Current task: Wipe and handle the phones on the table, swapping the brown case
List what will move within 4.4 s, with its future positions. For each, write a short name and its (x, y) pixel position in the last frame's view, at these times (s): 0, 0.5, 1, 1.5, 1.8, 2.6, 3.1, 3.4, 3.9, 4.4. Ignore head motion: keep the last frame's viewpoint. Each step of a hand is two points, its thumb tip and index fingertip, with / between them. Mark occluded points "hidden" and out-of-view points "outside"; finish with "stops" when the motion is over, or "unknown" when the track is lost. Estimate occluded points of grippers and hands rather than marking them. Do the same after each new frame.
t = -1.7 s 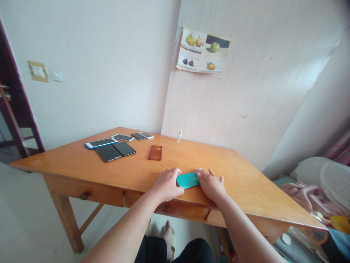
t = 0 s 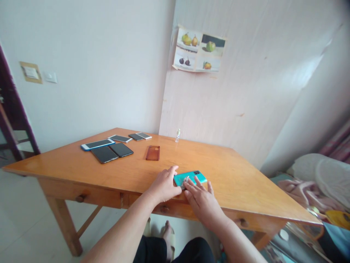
teal phone: (190, 178) (189, 177) (190, 169) stops
small whitish wipe: (185, 182) (204, 175) (197, 165) (195, 163) (193, 164) (189, 166) (187, 171) (196, 161) (201, 181) (194, 174)
left hand: (179, 188)/(179, 168) (181, 188)/(180, 171) (192, 182)/(185, 170) (194, 173)/(191, 154) (190, 178)/(189, 156) stops
right hand: (188, 191)/(184, 183) (205, 175)/(203, 175) (199, 163)/(198, 164) (198, 162)/(194, 163) (193, 165)/(193, 167) (191, 165)/(190, 169) (190, 170)/(188, 171) (196, 161)/(196, 163) (201, 179)/(202, 180) (192, 169)/(190, 172)

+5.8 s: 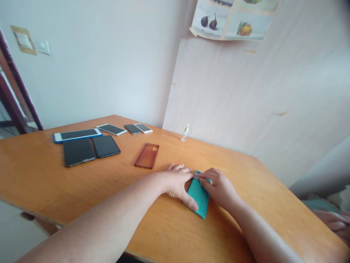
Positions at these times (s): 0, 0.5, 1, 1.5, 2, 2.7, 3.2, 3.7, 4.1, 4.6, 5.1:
teal phone: (199, 194) (199, 195) (198, 194) (199, 193) (196, 191) (193, 190) (197, 189) (199, 188) (198, 184) (201, 177) (203, 179)
small whitish wipe: (197, 177) (195, 178) (194, 187) (194, 185) (195, 177) (193, 181) (195, 180) (205, 179) (202, 178) (196, 179) (190, 180)
left hand: (198, 214)/(199, 174) (197, 211)/(198, 177) (198, 209)/(197, 180) (200, 201)/(199, 177) (196, 188)/(199, 182) (193, 181)/(191, 186) (194, 179)/(193, 185) (206, 203)/(195, 179) (196, 200)/(198, 180) (191, 189)/(191, 168) (192, 190)/(193, 166)
right hand: (201, 178)/(197, 178) (199, 180)/(193, 180) (198, 183)/(194, 184) (204, 180)/(207, 178) (200, 178)/(204, 179) (198, 177)/(202, 177) (207, 176)/(201, 171) (211, 178)/(207, 179) (204, 179)/(201, 181) (198, 193)/(186, 190) (194, 187)/(189, 173)

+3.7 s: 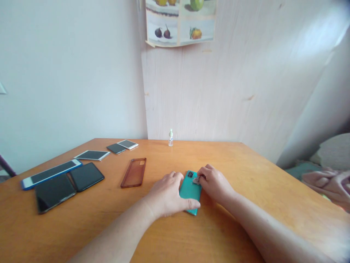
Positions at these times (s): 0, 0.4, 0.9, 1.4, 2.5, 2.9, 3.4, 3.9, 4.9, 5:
teal phone: (190, 191) (189, 188) (191, 180) (193, 180) (192, 184) (194, 182) (193, 182) (193, 181) stops
small whitish wipe: (197, 180) (193, 180) (187, 183) (181, 186) (186, 176) (179, 183) (184, 183) (181, 182) (188, 189) (200, 182)
left hand: (198, 205)/(185, 184) (189, 205)/(189, 184) (183, 195)/(181, 173) (185, 196)/(182, 171) (187, 198)/(178, 165) (187, 195)/(180, 169) (188, 197)/(180, 184) (186, 193)/(181, 183) stops
right hand: (201, 177)/(198, 179) (195, 180)/(193, 183) (190, 197)/(179, 197) (186, 192)/(180, 178) (189, 181)/(186, 175) (185, 194)/(180, 181) (190, 196)/(184, 181) (188, 201)/(182, 185) (192, 202)/(189, 195) (199, 193)/(198, 192)

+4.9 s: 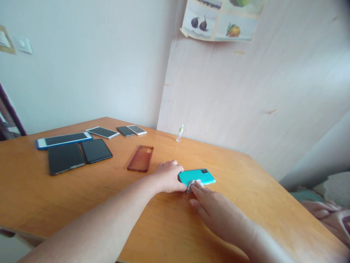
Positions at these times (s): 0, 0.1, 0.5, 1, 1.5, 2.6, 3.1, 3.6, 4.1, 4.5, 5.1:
small whitish wipe: (192, 186) (204, 182) (189, 185) (194, 178) (191, 176) (205, 170) (207, 173) (208, 174) (210, 175) (198, 179) (210, 176)
left hand: (189, 190)/(183, 178) (189, 191)/(185, 177) (186, 189)/(185, 178) (188, 189)/(184, 179) (188, 190)/(185, 177) (188, 191)/(187, 162) (187, 192)/(187, 169) (188, 192)/(188, 174) (187, 191)/(187, 174) (187, 190)/(187, 175) (189, 187)/(183, 172)
right hand: (196, 199)/(192, 192) (203, 192)/(200, 191) (194, 196)/(187, 189) (196, 186)/(190, 180) (195, 184)/(188, 178) (206, 175)/(202, 171) (207, 180)/(204, 173) (208, 180)/(205, 174) (207, 181)/(205, 177) (200, 183)/(197, 188) (210, 175)/(211, 180)

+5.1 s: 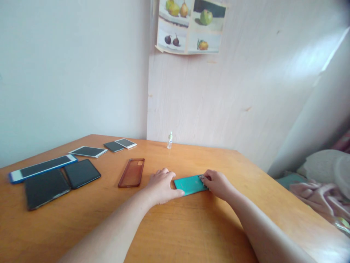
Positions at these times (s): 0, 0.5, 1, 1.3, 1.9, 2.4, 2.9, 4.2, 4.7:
teal phone: (191, 184) (191, 184) (196, 177) (196, 178) (198, 177) (196, 179) (195, 176) (188, 176) (188, 179)
small whitish wipe: (203, 178) (206, 175) (210, 168) (197, 171) (191, 176) (198, 172) (205, 167) (195, 180) (198, 174)
left hand: (184, 194)/(177, 180) (182, 195)/(175, 183) (182, 184)/(183, 177) (184, 184)/(185, 178) (185, 184)/(185, 177) (185, 184)/(185, 174) (185, 183)/(185, 177) (184, 190)/(177, 177) (182, 191)/(178, 182)
right hand: (203, 178)/(204, 182) (206, 175)/(206, 175) (212, 165)/(209, 169) (198, 171)/(193, 174) (195, 174)/(191, 179) (201, 170)/(197, 174) (208, 167)/(204, 170) (195, 177)/(197, 180) (202, 172)/(201, 173)

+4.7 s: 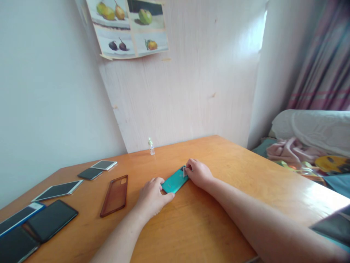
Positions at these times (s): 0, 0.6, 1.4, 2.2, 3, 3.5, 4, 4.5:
small whitish wipe: (184, 172) (171, 182) (172, 180) (183, 176) (172, 195) (178, 196) (173, 198) (174, 187)
left hand: (172, 194)/(166, 187) (171, 196)/(165, 179) (173, 198)/(167, 181) (173, 198)/(167, 185) (174, 198)/(167, 188) stops
right hand: (187, 168)/(187, 169) (176, 184)/(171, 181) (174, 187)/(171, 180) (183, 187)/(181, 176) (178, 209)/(173, 191) (179, 209)/(178, 195) (179, 207)/(173, 194) (180, 197)/(175, 184)

